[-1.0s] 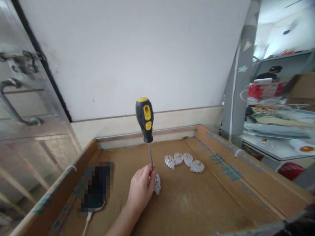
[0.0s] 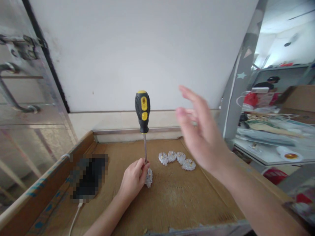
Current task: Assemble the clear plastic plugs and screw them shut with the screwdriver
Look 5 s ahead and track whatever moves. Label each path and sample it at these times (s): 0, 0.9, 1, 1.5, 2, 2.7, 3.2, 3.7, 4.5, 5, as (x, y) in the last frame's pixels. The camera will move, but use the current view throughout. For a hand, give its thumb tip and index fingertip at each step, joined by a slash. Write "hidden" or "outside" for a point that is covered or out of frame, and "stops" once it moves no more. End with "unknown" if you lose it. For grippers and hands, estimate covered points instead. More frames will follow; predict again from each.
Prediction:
black and yellow screwdriver: (144, 130) (155, 130) (155, 130) (150, 131) (156, 129) (152, 131) (152, 132) (153, 131) (180, 154) (180, 179)
left hand: (147, 165)/(146, 170) (151, 177)/(149, 172) (151, 177)/(150, 171) (150, 176)/(150, 172) (150, 177)/(150, 173) (150, 177)/(150, 173) (151, 177)/(149, 172) (151, 177)/(149, 172) (142, 166)/(144, 166) (140, 166)/(143, 164)
right hand: (172, 116)/(172, 91) (151, 102)/(153, 101) (153, 104)/(153, 100) (142, 110)/(137, 100) (149, 108)/(151, 108) (145, 115)/(140, 104) (149, 115)/(137, 106) (150, 112)/(136, 102) (194, 150)/(199, 145) (192, 188)/(189, 180)

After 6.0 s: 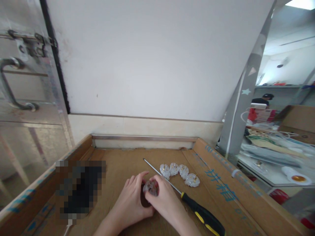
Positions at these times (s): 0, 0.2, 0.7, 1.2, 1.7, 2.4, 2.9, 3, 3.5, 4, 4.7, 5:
clear round plug cover: (152, 187) (155, 183) (152, 169) (154, 171) (159, 171) (161, 169) (159, 171) (159, 171) (159, 172) (158, 173) (160, 171) (161, 172)
left hand: (150, 208)/(150, 175) (151, 211)/(152, 176) (144, 172)/(147, 170) (148, 172)/(148, 172) (145, 173)/(146, 175) (148, 190)/(152, 189) (144, 177)/(147, 175) (146, 181)/(148, 179) (148, 187)/(147, 189) (147, 193)/(149, 191) (150, 194)/(152, 188) (150, 191)/(150, 188)
right hand: (151, 191)/(149, 184) (152, 186)/(152, 180) (146, 168)/(146, 165) (150, 168)/(149, 167) (153, 166)/(153, 166) (156, 165)/(155, 165) (154, 166)/(153, 165) (153, 167)/(152, 166) (153, 168)/(152, 167) (153, 168)/(152, 168) (155, 166)/(154, 166) (155, 166)/(154, 166)

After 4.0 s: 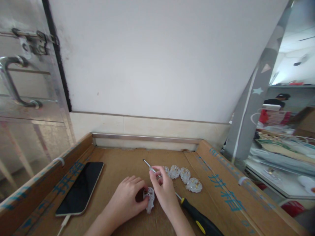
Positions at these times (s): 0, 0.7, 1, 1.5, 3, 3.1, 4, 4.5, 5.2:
translucent plastic plug housing: (149, 199) (150, 200) (149, 197) (150, 198) (147, 201) (147, 201) (149, 204) (148, 208) (149, 200)
left hand: (145, 196)/(147, 194) (147, 197)/(150, 191) (147, 194)/(148, 190) (147, 194)/(146, 192) (145, 196)/(146, 196) (145, 196)/(146, 196) (148, 201)/(152, 200) (147, 203)/(151, 200) (147, 179)/(147, 182)

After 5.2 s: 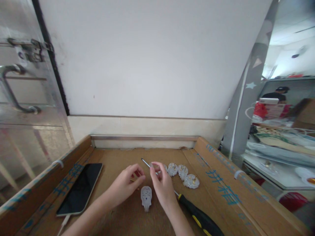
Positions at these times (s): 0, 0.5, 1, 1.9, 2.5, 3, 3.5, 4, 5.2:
clear round plug cover: (157, 172) (155, 174) (154, 174) (151, 172) (153, 172) (152, 171) (149, 174) (159, 171) (152, 173)
small brass plug pin: hidden (138, 181) (137, 181) (145, 168) (146, 167) (145, 167) (141, 174) (137, 182) (144, 168)
left hand: (144, 177)/(144, 180) (134, 177)/(138, 172) (138, 182)/(142, 183) (145, 168)/(147, 167) (144, 168)/(144, 169) (144, 168)/(145, 167) (144, 169)/(145, 166) (137, 166)/(140, 163) (144, 170)/(146, 169)
right hand: (151, 167)/(151, 165) (153, 171)/(150, 167) (152, 169)/(151, 167) (150, 167)/(150, 162) (151, 167)/(153, 162) (149, 169)/(150, 163) (145, 173)/(147, 166) (153, 170)/(157, 161) (151, 174)/(153, 162)

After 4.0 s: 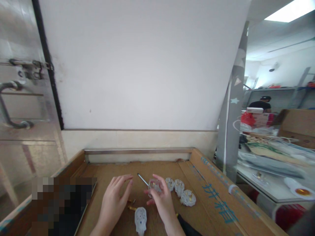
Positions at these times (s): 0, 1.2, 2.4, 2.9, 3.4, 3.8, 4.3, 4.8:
clear round plug cover: (154, 188) (147, 190) (145, 192) (147, 191) (147, 191) (147, 190) (144, 189) (143, 192)
small brass plug pin: (131, 201) (138, 186) hidden hidden hidden hidden hidden hidden
small brass plug pin: (132, 208) (132, 208) (132, 208) (132, 208) (132, 208) (132, 208) (127, 189) (135, 191)
left hand: (132, 184)/(135, 179) (139, 188)/(141, 186) (137, 190)/(144, 185) (137, 192)/(144, 186) (130, 192)/(138, 181) (130, 208)/(136, 203) (130, 191)/(133, 190) (137, 195)/(142, 194)
right hand: (148, 188)/(152, 176) (146, 192)/(149, 178) (144, 194)/(145, 179) (146, 189)/(147, 178) (148, 185)/(151, 176) (149, 184)/(151, 177) (147, 186)/(150, 177) (143, 190)/(146, 179)

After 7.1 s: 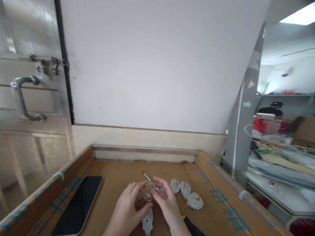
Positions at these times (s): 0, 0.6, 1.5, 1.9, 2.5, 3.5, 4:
translucent plastic plug housing: (147, 220) (147, 220) (143, 197) (149, 191) (145, 196) (143, 189) (145, 191)
clear round plug cover: (148, 191) (153, 184) (155, 185) (156, 188) (149, 194) (149, 189) (148, 190)
left hand: (146, 201)/(148, 184) (147, 197)/(149, 189) (144, 209)/(143, 187) (146, 201)/(149, 183) (144, 203)/(147, 186) (141, 196)/(144, 180) (141, 196)/(145, 179)
right hand: (151, 189)/(154, 180) (156, 185)/(153, 182) (160, 182)/(159, 180) (159, 181)/(158, 183) (149, 185)/(148, 189) (151, 186)/(150, 182) (151, 189)/(149, 182)

